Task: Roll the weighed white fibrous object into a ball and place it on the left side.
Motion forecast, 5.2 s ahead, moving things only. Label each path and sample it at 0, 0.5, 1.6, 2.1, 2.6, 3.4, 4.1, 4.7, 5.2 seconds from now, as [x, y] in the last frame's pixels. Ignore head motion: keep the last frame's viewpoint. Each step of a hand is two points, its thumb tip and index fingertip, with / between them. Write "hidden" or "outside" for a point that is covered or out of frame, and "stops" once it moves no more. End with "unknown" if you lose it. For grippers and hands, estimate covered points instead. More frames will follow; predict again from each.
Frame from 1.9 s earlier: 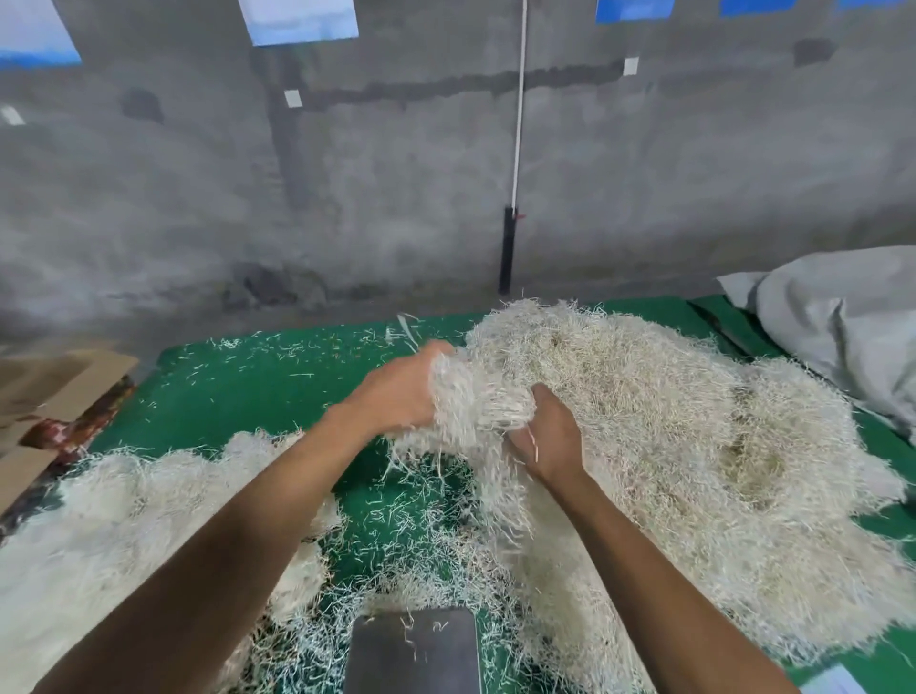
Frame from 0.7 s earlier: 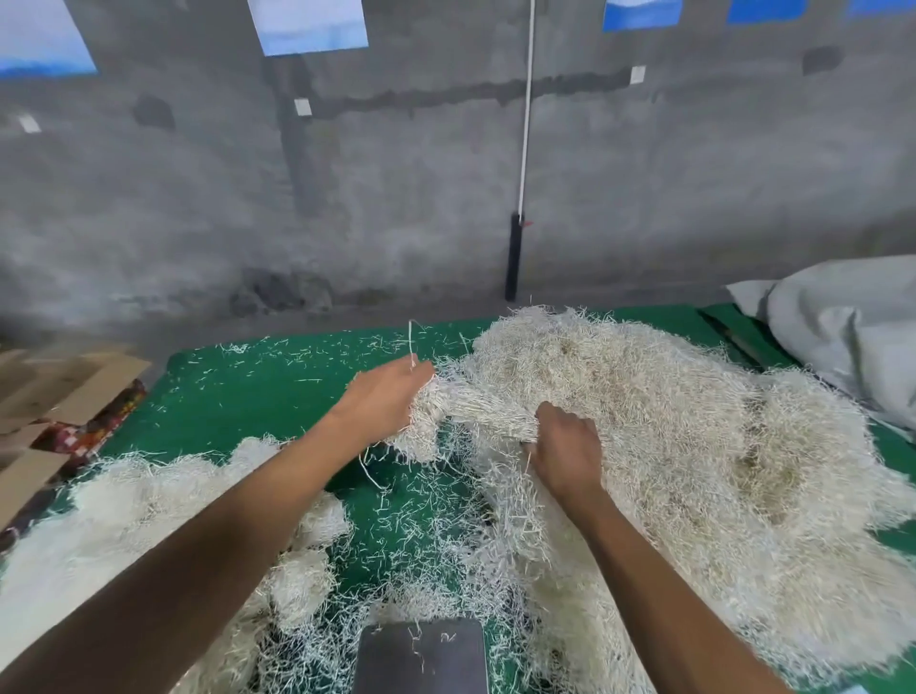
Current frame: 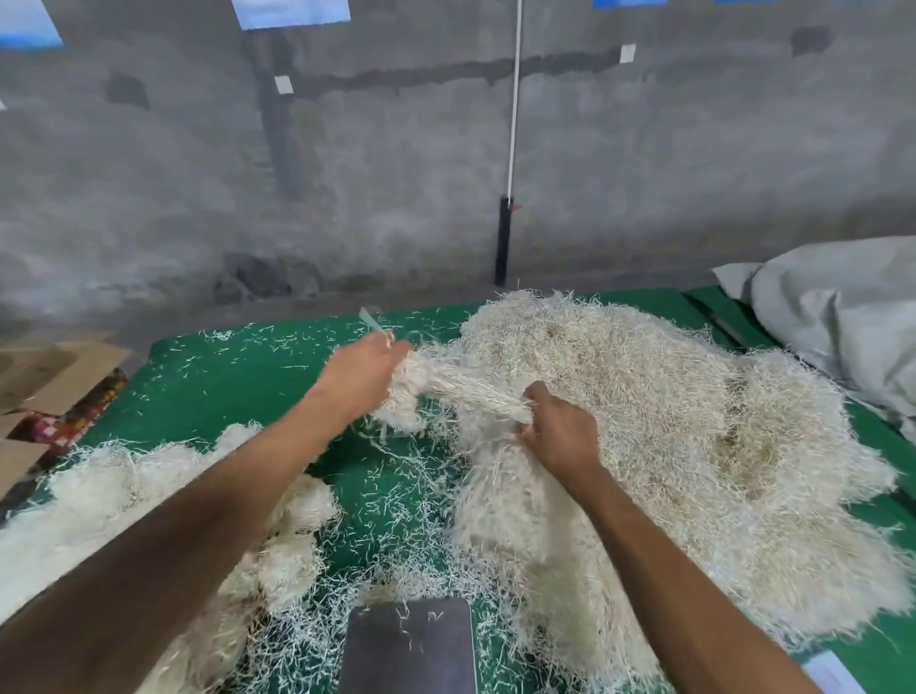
clump of white shredded fibers: [411, 386] [463, 409] [401, 389] [419, 389] [336, 390] [400, 556] [381, 659] [397, 637] [387, 648]
left hand: [372, 375]/[409, 347] [407, 401]/[445, 362] [365, 408]/[368, 397] [378, 408]/[384, 395] [316, 395]/[315, 397] [353, 591]/[371, 539] [367, 652]/[334, 613] [381, 633]/[361, 588] [296, 678]/[301, 662]
right hand: [528, 428]/[525, 402] [506, 433]/[515, 408] [505, 449]/[527, 423] [482, 402]/[487, 394] [608, 421]/[611, 442] [396, 562]/[430, 524] [419, 613]/[419, 590] [515, 535]/[525, 525] [443, 618]/[458, 593]

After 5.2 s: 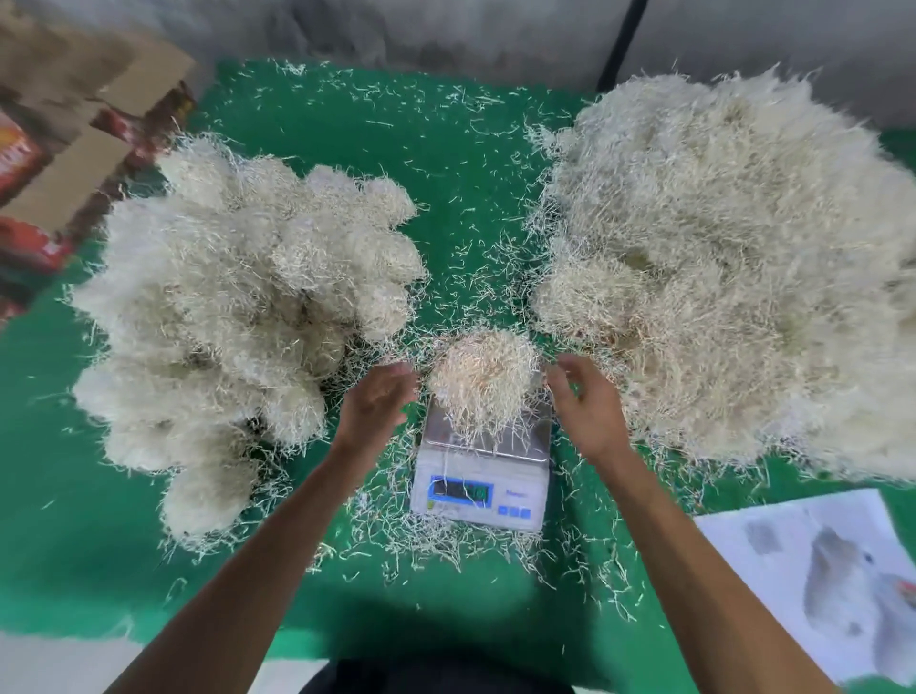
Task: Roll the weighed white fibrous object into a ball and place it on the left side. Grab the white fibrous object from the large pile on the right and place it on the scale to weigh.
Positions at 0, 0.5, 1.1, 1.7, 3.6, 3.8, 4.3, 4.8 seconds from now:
clump of white shredded fibers: [487, 379] [487, 379] [495, 371] [474, 289] [459, 330] [465, 338] [478, 355] [491, 371]
left hand: [412, 377]/[413, 370] [410, 402]/[413, 399] [499, 344]/[462, 337] [447, 258]/[415, 247] [368, 331]/[374, 349] unknown
right hand: [550, 367]/[558, 355] [544, 403]/[558, 387] [530, 342]/[514, 363] [561, 245]/[551, 278] [542, 277]/[553, 315] [592, 260]/[574, 277] [699, 211]/[676, 231] [684, 221]/[708, 232]

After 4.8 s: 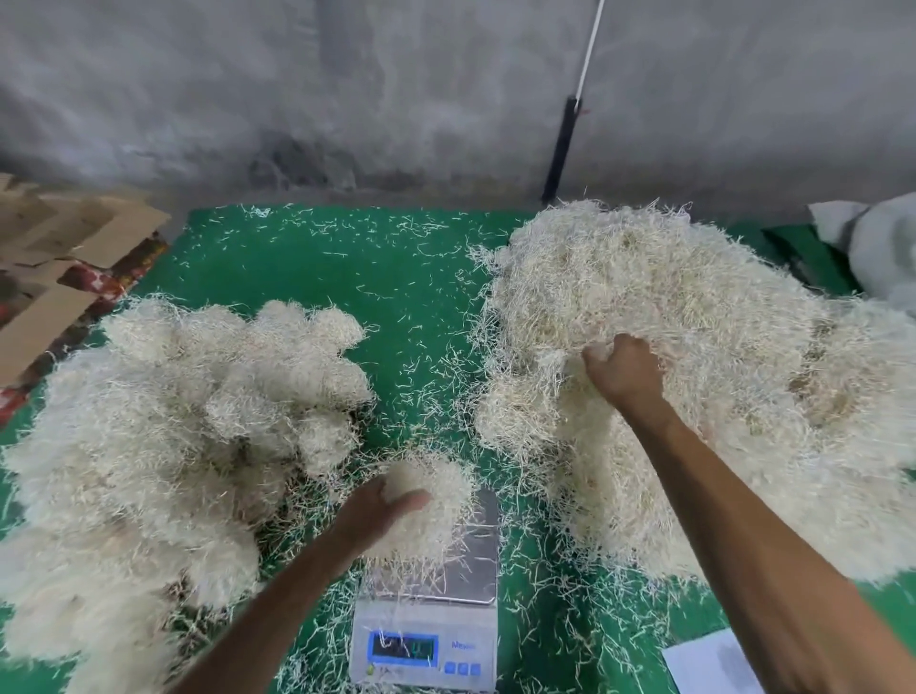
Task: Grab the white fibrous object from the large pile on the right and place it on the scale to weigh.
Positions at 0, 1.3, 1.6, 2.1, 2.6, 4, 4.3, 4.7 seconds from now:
clump of white shredded fibers: [422, 508] [395, 535] [395, 535] [334, 507] [314, 472] [422, 549] [415, 550] [415, 550]
left hand: [429, 493]/[410, 503] [338, 558]/[323, 535] [338, 547]/[319, 523] [324, 474]/[297, 464] [302, 430]/[273, 419] [420, 547]/[407, 498] [387, 530]/[362, 494] [365, 541]/[345, 517]
right hand: [592, 343]/[619, 348] [467, 495]/[467, 474] [436, 475]/[464, 460] [364, 473]/[368, 459] [446, 385]/[440, 411] [591, 427]/[565, 435] [567, 457]/[540, 471] [535, 484]/[512, 499]

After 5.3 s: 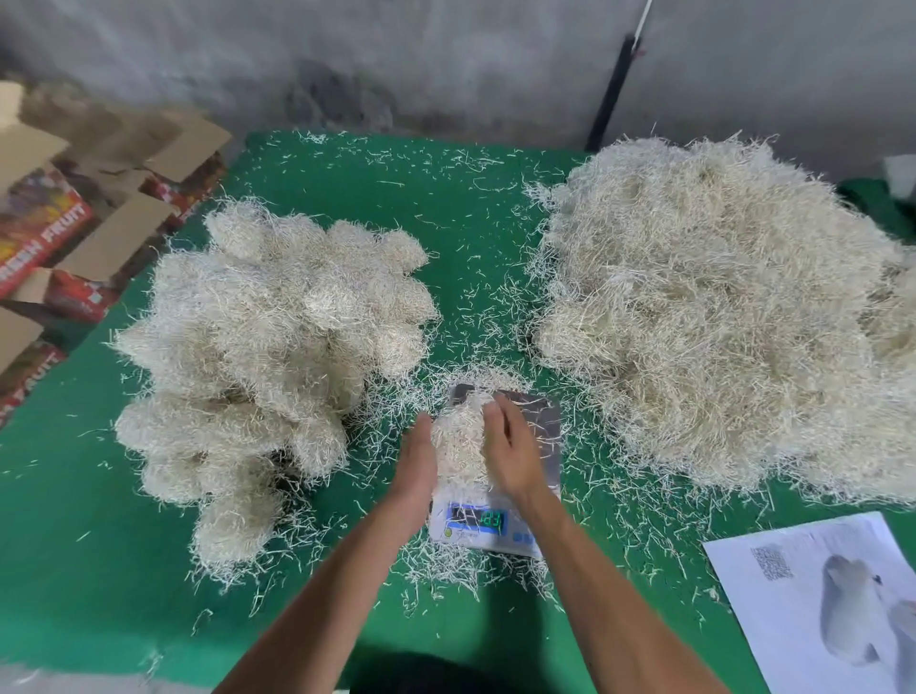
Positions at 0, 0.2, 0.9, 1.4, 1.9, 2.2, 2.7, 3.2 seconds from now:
clump of white shredded fibers: [461, 441] [403, 418] [304, 367] [265, 335] [237, 220] [267, 221] hidden hidden
left hand: [426, 409]/[423, 417] [387, 383]/[423, 389] [294, 333]/[343, 342] [231, 313]/[304, 318] [278, 306]/[316, 313] [424, 291]/[434, 295] [591, 302]/[557, 290] [600, 299]/[597, 296]
right hand: [488, 403]/[481, 402] [410, 398]/[402, 398] [297, 365]/[286, 345] [270, 324]/[269, 316] [262, 194]/[272, 179] [431, 264]/[435, 251] [615, 317]/[621, 285] [650, 289]/[638, 283]

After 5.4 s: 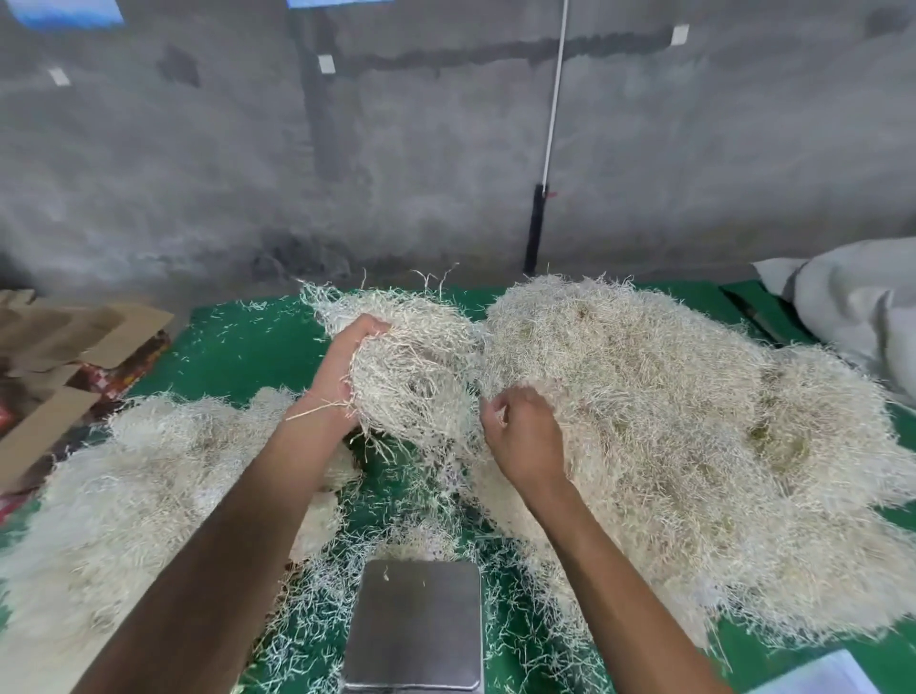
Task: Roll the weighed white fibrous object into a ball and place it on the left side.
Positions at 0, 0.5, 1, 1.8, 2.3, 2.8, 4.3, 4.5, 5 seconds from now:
clump of white shredded fibers: hidden [389, 421] [327, 365] [209, 465] [242, 489] [274, 511] [359, 552] [378, 548] [342, 573]
right hand: [486, 398]/[495, 406] [442, 414]/[437, 413] [325, 366]/[395, 339] [306, 541]/[329, 506] [423, 483]/[424, 512] [471, 454]/[473, 465] [343, 565]/[373, 549] [371, 535]/[424, 554] [375, 535]/[364, 517]

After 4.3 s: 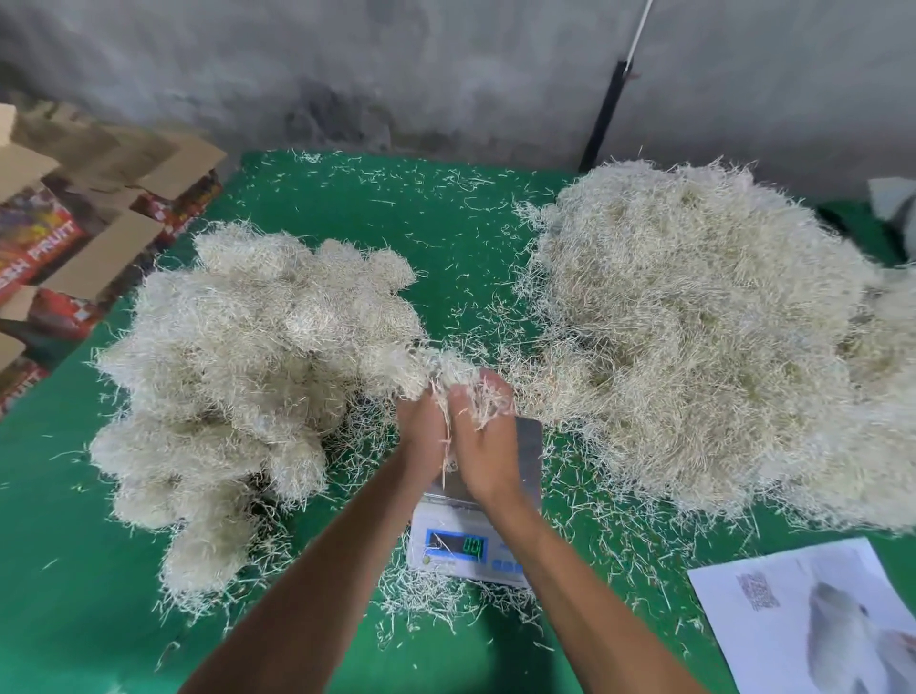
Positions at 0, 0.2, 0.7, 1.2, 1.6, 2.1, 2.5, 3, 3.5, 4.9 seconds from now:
clump of white shredded fibers: [455, 386] [469, 388] [441, 400] [449, 404] [468, 420] [488, 437] [488, 437] [480, 443] [475, 410] [480, 416]
left hand: [431, 390]/[433, 400] [468, 406]/[470, 400] [418, 394]/[415, 401] [476, 418]/[473, 420] [437, 422]/[426, 414] [417, 432]/[417, 434] [409, 431]/[415, 451] [482, 416]/[444, 413] [474, 387]/[472, 395] [487, 457]/[432, 406]
right hand: [453, 390]/[468, 386] [469, 373]/[502, 403] [492, 365]/[474, 352] [441, 398]/[450, 384] [472, 448]/[492, 388] [570, 402]/[551, 404] [549, 418]/[557, 411] [502, 418]/[512, 411] [511, 383]/[503, 404] [550, 389]/[563, 398]

